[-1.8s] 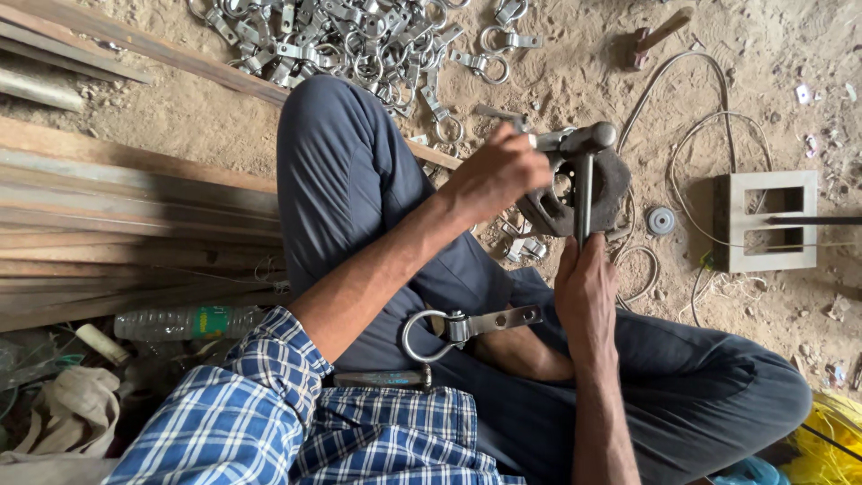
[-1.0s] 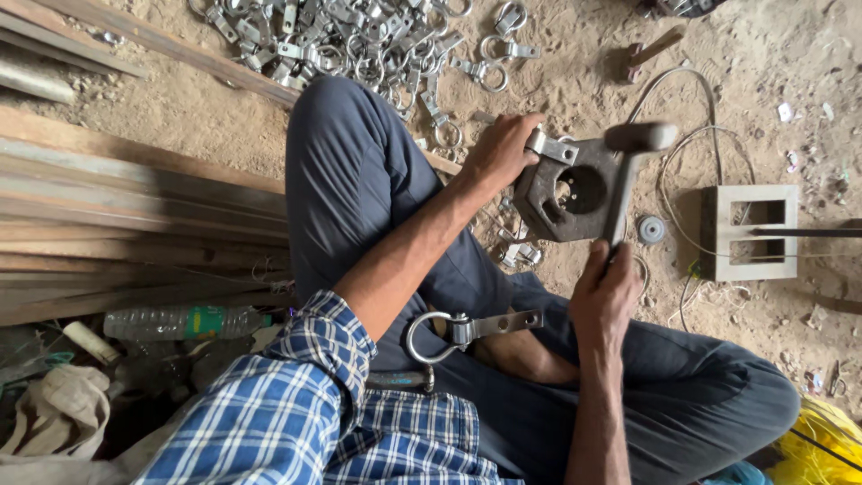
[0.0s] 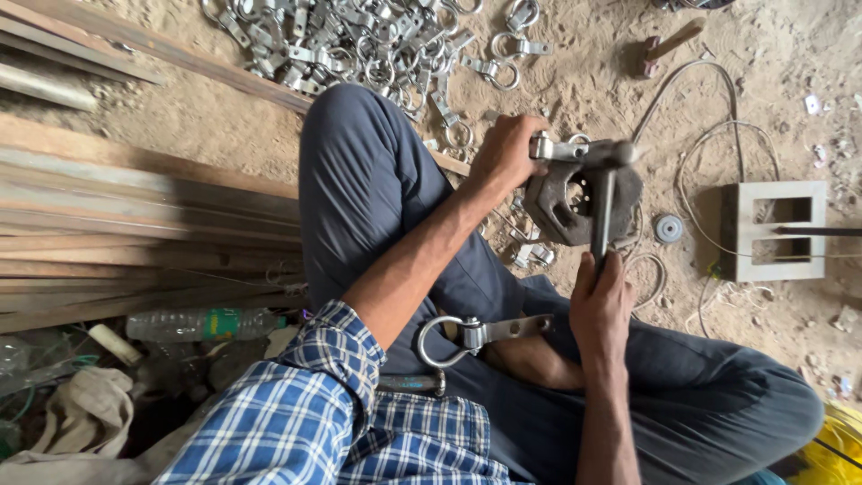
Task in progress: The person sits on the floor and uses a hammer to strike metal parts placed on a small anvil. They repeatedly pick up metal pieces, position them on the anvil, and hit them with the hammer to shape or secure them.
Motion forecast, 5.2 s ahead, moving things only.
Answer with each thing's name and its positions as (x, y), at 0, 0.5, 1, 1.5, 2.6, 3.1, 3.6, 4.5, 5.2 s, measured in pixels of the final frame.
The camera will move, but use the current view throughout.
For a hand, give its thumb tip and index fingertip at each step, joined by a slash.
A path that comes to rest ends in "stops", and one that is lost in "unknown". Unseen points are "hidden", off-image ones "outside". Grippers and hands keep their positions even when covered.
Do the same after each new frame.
metal-handled hammer: (603, 205) (616, 210) (624, 245) (725, 154) (759, 161) (736, 175) (711, 158) (720, 135) (719, 145)
small flat metal plate: hidden hidden hidden hidden hidden (594, 215) (789, 318) outside hidden
left hand: (544, 159)/(542, 125) (535, 103)/(508, 58) (628, 149)/(630, 115) (633, 192)/(656, 153) (652, 181)/(663, 158) (626, 195)/(651, 170) (617, 178)/(633, 155) (624, 161)/(641, 137) (623, 166)/(648, 136)
right hand: (592, 257)/(600, 262) (599, 253)/(594, 270) (666, 258)/(659, 237) (797, 204)/(746, 173) (524, 204)/(523, 203) (592, 213)/(599, 219) (767, 327)/(825, 324) outside (471, 314)/(473, 260)

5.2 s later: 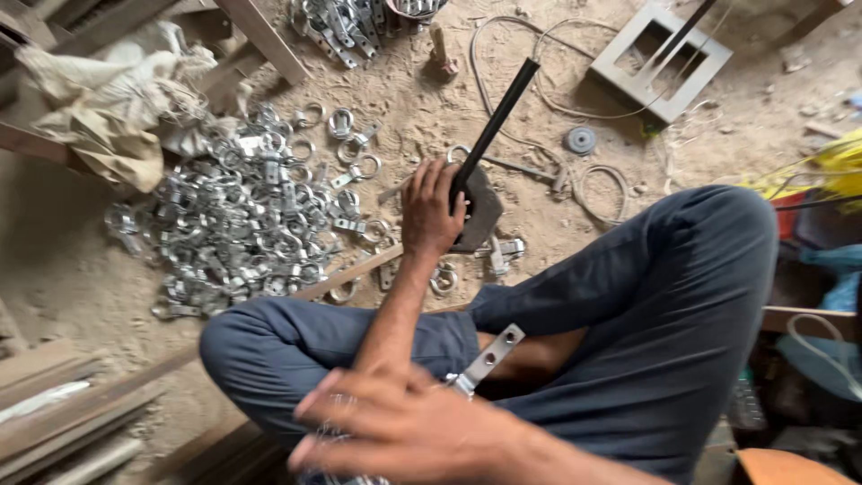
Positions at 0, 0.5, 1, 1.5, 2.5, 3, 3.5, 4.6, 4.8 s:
metal-handled hammer: (490, 131) (492, 131) (504, 133) (476, 156) (497, 136) stops
steel ring with long two-hole strap: (478, 370) (478, 370) (471, 387) (467, 388) (490, 233) (486, 236) (484, 238) (484, 226) (484, 219)
left hand: (460, 195)/(452, 164) (464, 196)/(454, 165) (472, 199)/(463, 167) (458, 201)/(432, 166) (471, 247)/(484, 249) (481, 263)/(472, 225) (480, 257)/(474, 225) (481, 245)/(470, 200) (455, 246)/(442, 195)
right hand: (421, 442)/(374, 418) (454, 441)/(424, 398) (478, 422)/(455, 374) (507, 361)/(487, 322) (544, 189)/(518, 200) (525, 195)/(517, 201) (522, 196)/(517, 202) (539, 191)/(528, 191) (527, 209)/(515, 189)

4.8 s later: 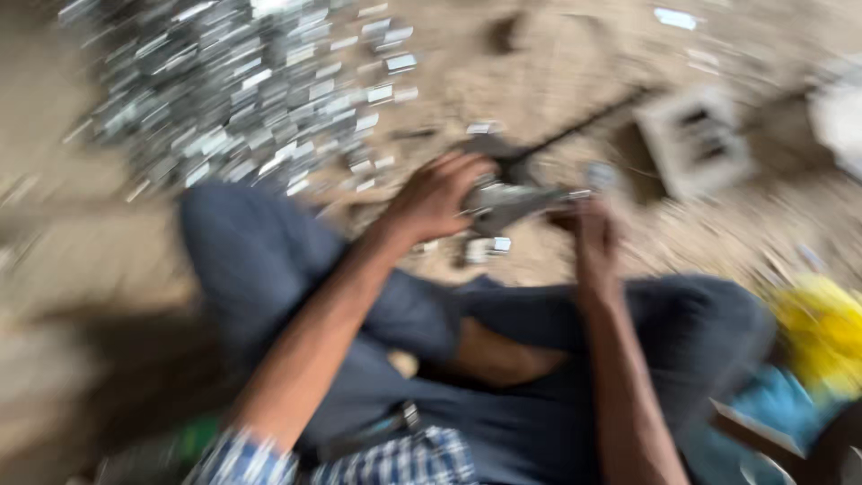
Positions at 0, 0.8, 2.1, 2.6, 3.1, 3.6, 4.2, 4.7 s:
metal-handled hammer: (559, 135) (535, 214) (494, 188) (485, 172) (519, 151) (498, 167) (530, 144) (522, 166)
steel ring with long two-hole strap: (505, 205) (426, 180) (426, 177) (423, 170) (429, 175) (433, 182) (423, 176) (429, 176)
left hand: (473, 218)/(489, 162) (385, 192)/(387, 169) (398, 197)/(388, 171) (393, 192)/(389, 172) (395, 191)/(388, 175) (390, 195)/(383, 151) (388, 197)/(376, 156) (392, 193)/(390, 156)
right hand: (567, 215)/(560, 192) (523, 215)/(547, 220) (495, 193)/(490, 218) (482, 192)/(489, 201) (510, 190)/(499, 201) (501, 187)/(492, 206) (509, 187)/(500, 193) (520, 181)/(517, 203)

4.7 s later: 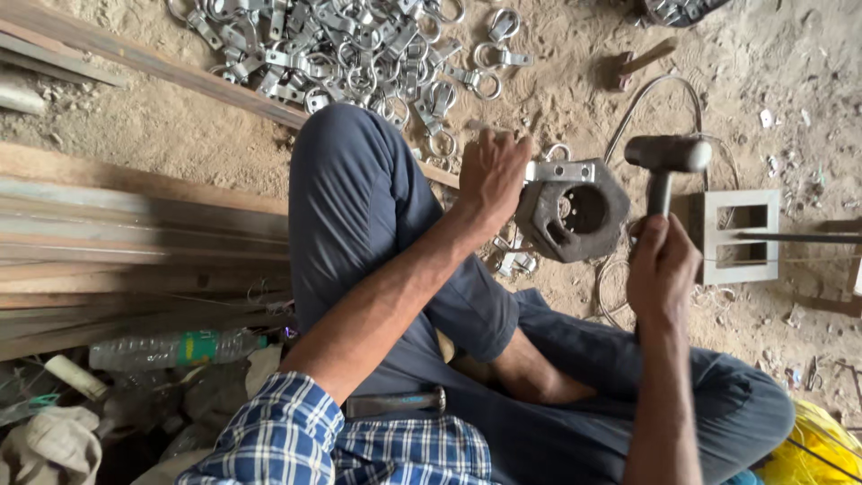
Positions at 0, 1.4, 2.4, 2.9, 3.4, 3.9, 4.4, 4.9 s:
metal-handled hammer: (659, 202) (673, 197) (614, 207) (665, 213) (601, 206) (605, 213) (606, 216) (615, 206)
steel ring with long two-hole strap: (544, 171) (533, 170) (530, 170) (533, 168) (521, 161) (526, 160) (527, 164) (530, 166)
left hand: (498, 170)/(519, 134) (498, 157)/(506, 153) (497, 160)/(508, 145) (493, 164)/(504, 146) (481, 157)/(498, 131) (494, 177)/(499, 129) (484, 173)/(500, 133) (486, 169)/(504, 144)
right hand: (662, 214)/(637, 234) (658, 217)/(664, 183) (621, 223)/(621, 184) (663, 226)/(677, 194) (605, 223)/(606, 186) (601, 227)/(601, 195) (602, 229)/(605, 196) (615, 222)/(619, 186)

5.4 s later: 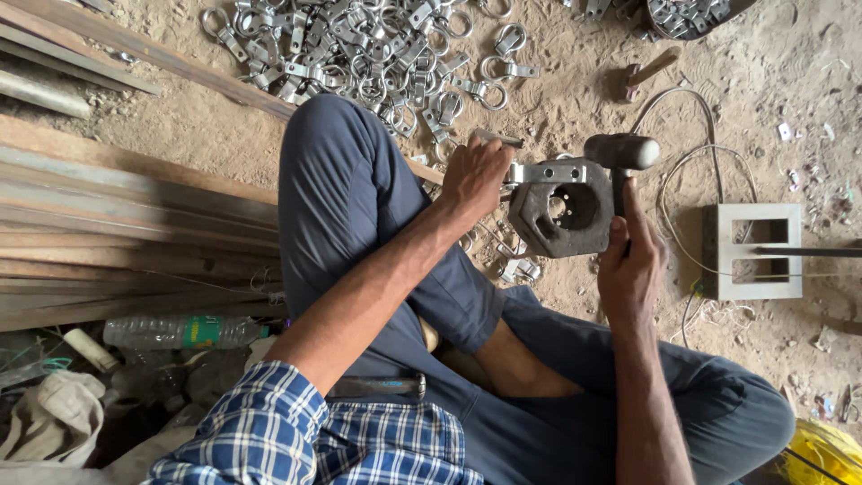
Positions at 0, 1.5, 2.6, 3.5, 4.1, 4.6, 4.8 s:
metal-handled hammer: (621, 199) (596, 208) (539, 397) (455, 440) (526, 451) (620, 442) (709, 470)
steel ring with long two-hole strap: (532, 172) (529, 174) (486, 249) (398, 336) (490, 404) (491, 319) (503, 280)
left hand: (485, 174)/(500, 159) (485, 169)/(498, 164) (498, 287)/(510, 273) (411, 376)/(420, 342) (495, 469)/(508, 415) (485, 355)/(510, 326) (497, 314)/(521, 283)
right hand: (613, 218)/(618, 183) (593, 223)/(602, 187) (517, 418)/(550, 356) (425, 452)/(476, 395) (523, 459)/(530, 405) (622, 466)/(630, 401) outside/(720, 424)

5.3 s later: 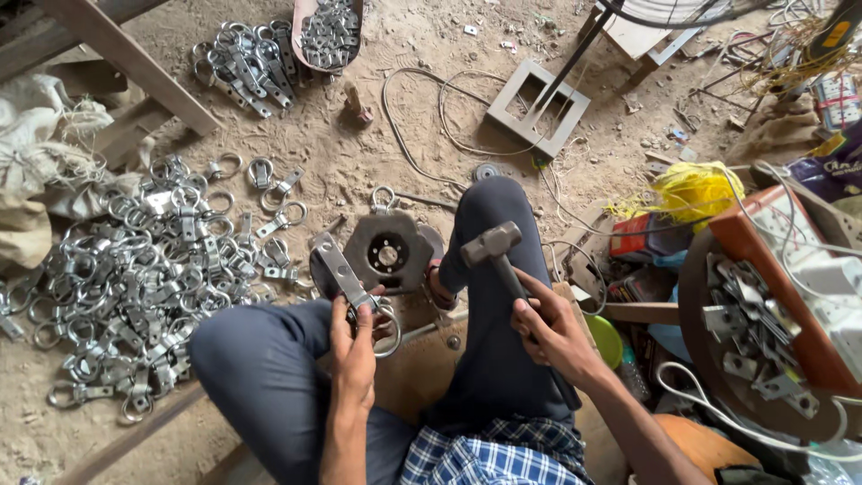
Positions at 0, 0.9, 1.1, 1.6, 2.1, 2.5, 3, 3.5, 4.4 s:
metal-handled hammer: (516, 294) (472, 281) (435, 280) (386, 251) (442, 252) (508, 246) (506, 245) (505, 247) (486, 248)
steel ring with long two-hole strap: (354, 291) (358, 301) (366, 297) (373, 292) (374, 293) (359, 287) (365, 284) (367, 288) (363, 280)
left hand: (363, 309)/(359, 291) (355, 304)/(354, 306) (363, 299)/(366, 308) (369, 292)/(355, 308) (392, 298)/(362, 305) (380, 295)/(357, 290) (376, 291)/(376, 288) (369, 294)/(366, 290) (361, 294)/(352, 295)
right hand: (519, 304)/(509, 270) (479, 301)/(476, 263) (443, 302)/(434, 268) (391, 268)/(376, 239) (452, 271)/(444, 239) (514, 258)/(506, 226) (507, 254)/(503, 223) (505, 256)/(500, 226) (489, 260)/(484, 230)

